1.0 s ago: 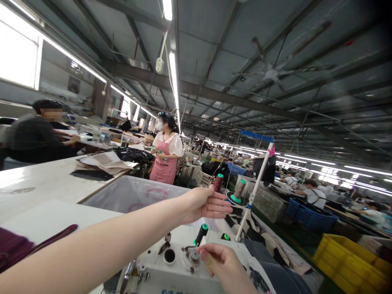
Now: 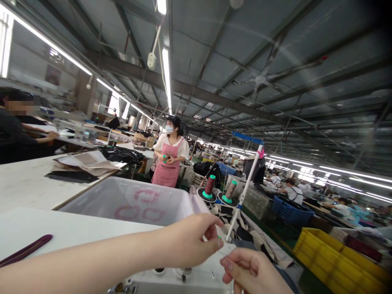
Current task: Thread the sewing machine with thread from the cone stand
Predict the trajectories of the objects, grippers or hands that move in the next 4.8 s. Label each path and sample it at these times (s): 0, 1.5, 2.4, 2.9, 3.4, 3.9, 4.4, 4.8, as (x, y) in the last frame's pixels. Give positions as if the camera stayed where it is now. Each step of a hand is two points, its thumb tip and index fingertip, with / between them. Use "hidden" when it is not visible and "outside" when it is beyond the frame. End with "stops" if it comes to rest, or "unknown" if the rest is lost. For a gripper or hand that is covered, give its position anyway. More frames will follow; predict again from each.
thin sewing thread: (221, 252) (213, 230) (218, 237) (223, 238) (226, 224) (229, 215) (224, 222) (216, 232)
left hand: (221, 241)/(223, 232) (221, 219)/(217, 225) (228, 223)/(222, 233) (227, 234)/(223, 221) (219, 221)/(216, 228) (201, 207)/(197, 213) unknown
right hand: (220, 257)/(220, 273) (211, 234)/(209, 246) (216, 244)/(211, 252) (227, 237)/(223, 244) (241, 217)/(235, 217) (262, 217)/(259, 215) (239, 210)/(237, 207) (223, 215)/(224, 211)

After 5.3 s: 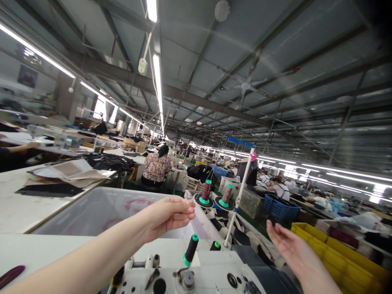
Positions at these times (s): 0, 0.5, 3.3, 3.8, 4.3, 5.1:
thin sewing thread: (197, 201) (217, 232) hidden (250, 251) (256, 235) (221, 210)
left hand: (190, 206)/(192, 205) (221, 233)/(215, 237) unknown
right hand: (273, 227)/(278, 224) (222, 221)/(222, 221) unknown

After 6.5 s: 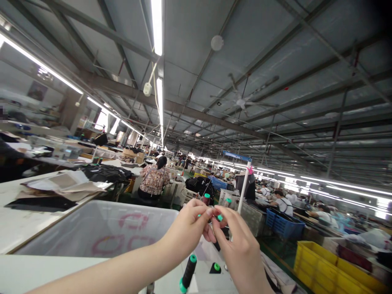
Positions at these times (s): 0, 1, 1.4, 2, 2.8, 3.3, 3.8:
thin sewing thread: (212, 211) (210, 214) (211, 217) (211, 223) (191, 223) outside outside
left hand: (217, 208)/(215, 230) (210, 209)/(206, 224) (208, 206)/(213, 204) (207, 225)/(211, 232) (165, 226)/(166, 232) unknown
right hand: (215, 220)/(214, 208) (210, 232)/(212, 219) (210, 226)/(208, 234) (209, 222)/(208, 229) (211, 223)/(209, 220) outside unknown

